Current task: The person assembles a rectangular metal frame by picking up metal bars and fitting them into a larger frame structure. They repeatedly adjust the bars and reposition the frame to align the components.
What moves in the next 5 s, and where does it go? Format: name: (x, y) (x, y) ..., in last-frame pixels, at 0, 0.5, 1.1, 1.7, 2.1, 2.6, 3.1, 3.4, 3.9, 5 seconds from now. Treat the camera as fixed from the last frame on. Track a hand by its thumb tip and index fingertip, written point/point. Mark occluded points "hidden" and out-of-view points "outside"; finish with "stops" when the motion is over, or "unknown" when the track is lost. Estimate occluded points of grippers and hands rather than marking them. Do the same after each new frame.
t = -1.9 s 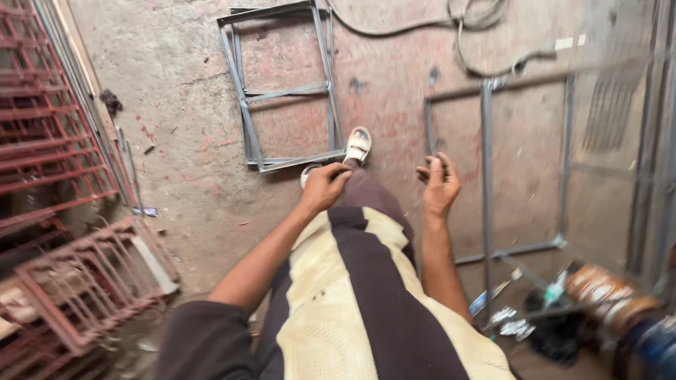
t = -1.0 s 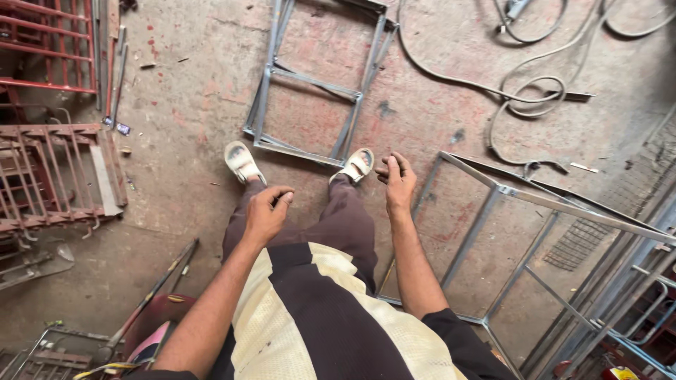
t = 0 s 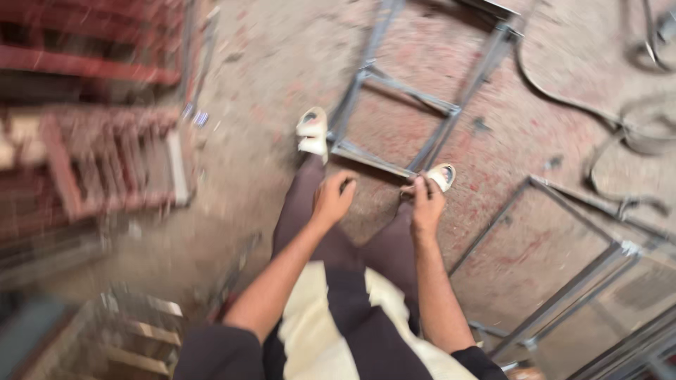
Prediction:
rectangular steel frame with crossbar: (412, 91) (412, 91) (406, 86) (394, 80) (370, 57) (344, 132) (476, 205) (617, 288) outside (630, 324)
left hand: (349, 180)/(349, 173) (418, 145)/(411, 135) (437, 139)/(428, 133) (396, 142)/(385, 137) (345, 89)/(333, 94) (337, 116)/(326, 119) (429, 220)/(419, 217) (611, 300)/(618, 293) outside (651, 264)/(649, 255)
right hand: (416, 177)/(416, 170) (426, 193)/(418, 192) (453, 193)/(436, 192) (433, 188)/(420, 184) (421, 181)/(412, 176) (426, 158)/(417, 145) (522, 240)/(502, 211) (577, 337)/(564, 317) outside (570, 354)/(571, 358)

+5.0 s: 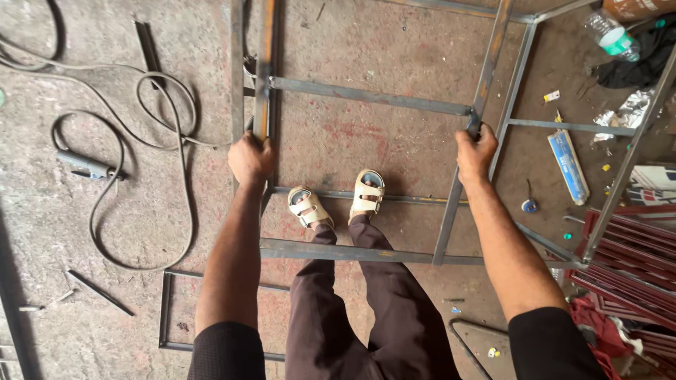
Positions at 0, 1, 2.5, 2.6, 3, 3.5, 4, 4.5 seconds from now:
rectangular steel frame with crossbar: (370, 96) (360, 107) (357, 246) (362, 244) (371, 115) (342, 95) (335, 99) (327, 99)
left hand: (266, 140)/(258, 147) (271, 139)/(260, 155) (285, 162)/(270, 171) unknown
right hand: (460, 133)/(466, 134) (454, 134)/(458, 134) (462, 127)/(473, 126) (461, 122)/(471, 121) (462, 145)/(469, 145) (435, 135)/(444, 133) (410, 154)/(420, 154) (411, 168)/(421, 162)

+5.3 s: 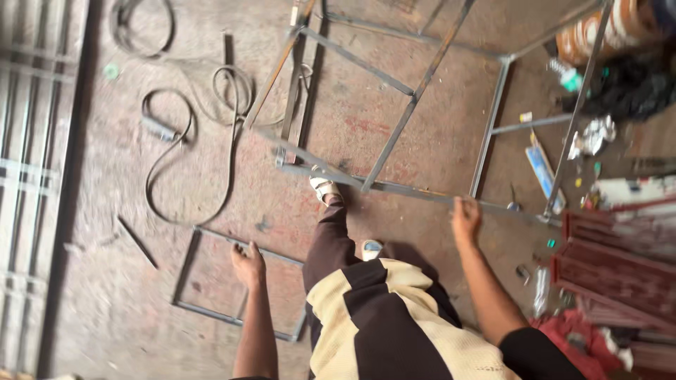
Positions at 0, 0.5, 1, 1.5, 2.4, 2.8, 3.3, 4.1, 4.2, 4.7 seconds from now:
rectangular steel frame with crossbar: (245, 285) (245, 285) (245, 285) (245, 285) (245, 285) (289, 296) (236, 310) (182, 350) (175, 350) (190, 332)
left hand: (253, 238)/(233, 239) (275, 370)/(265, 371) outside outside outside outside outside outside outside (176, 379)/outside
right hand: (458, 195)/(462, 192) (435, 261)/(432, 262) (371, 300)/(370, 296) (320, 372)/(322, 363) (314, 313)/(318, 302) (318, 299)/(314, 296) (308, 355)/(309, 352) outside (261, 364)/(259, 357) outside

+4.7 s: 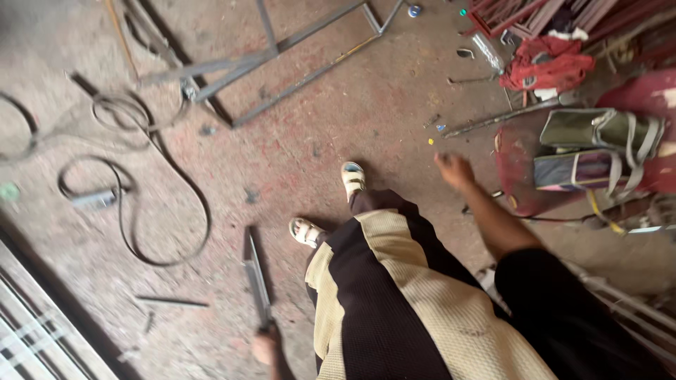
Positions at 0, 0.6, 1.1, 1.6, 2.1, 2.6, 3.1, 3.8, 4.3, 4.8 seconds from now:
rectangular steel frame with crossbar: (260, 296) (279, 263) (347, 158) (337, 18) outside outside outside outside outside outside
left hand: (271, 312)/(266, 326) (280, 259)/(272, 276) (356, 135)/(344, 153) outside/(345, 25) outside outside (345, 15)/(348, 19) (353, 18)/(360, 38) (348, 4)/(353, 30) (338, 22)/(348, 45)
right hand: (429, 154)/(439, 156) (441, 171)/(441, 178) (394, 124)/(392, 135) (349, 57)/(327, 93) (294, 27)/(287, 46) outside outside outside outside outside

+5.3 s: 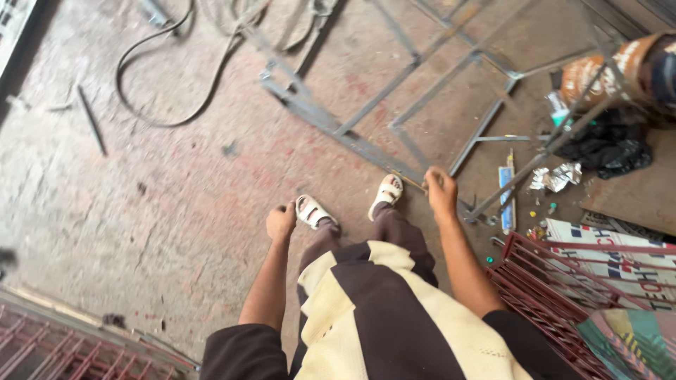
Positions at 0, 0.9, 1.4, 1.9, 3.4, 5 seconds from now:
rectangular steel frame with crossbar: (386, 23) (386, 23) (386, 23) (386, 23) outside (335, 48)
left hand: (292, 204)/(291, 216) (179, 229)/(189, 234) (125, 160)/(131, 173) (138, 41)/(138, 41) (343, 118)/(336, 118) (342, 114)/(334, 109)
right hand: (429, 174)/(427, 172) (306, 115)/(306, 117) (299, 104)/(307, 108) (319, 152)/(333, 157) (386, 23)/(393, 24) unknown

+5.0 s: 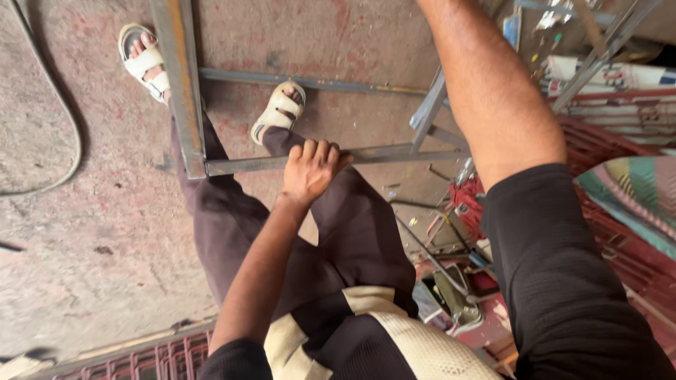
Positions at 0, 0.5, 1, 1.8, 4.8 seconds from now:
rectangular steel frame with crossbar: (306, 74) (293, 32) outside outside outside
left hand: (353, 159)/(336, 153) (325, 154)/(308, 151) (314, 160)/(297, 150) (317, 158)/(297, 160) (316, 155)/(308, 144)

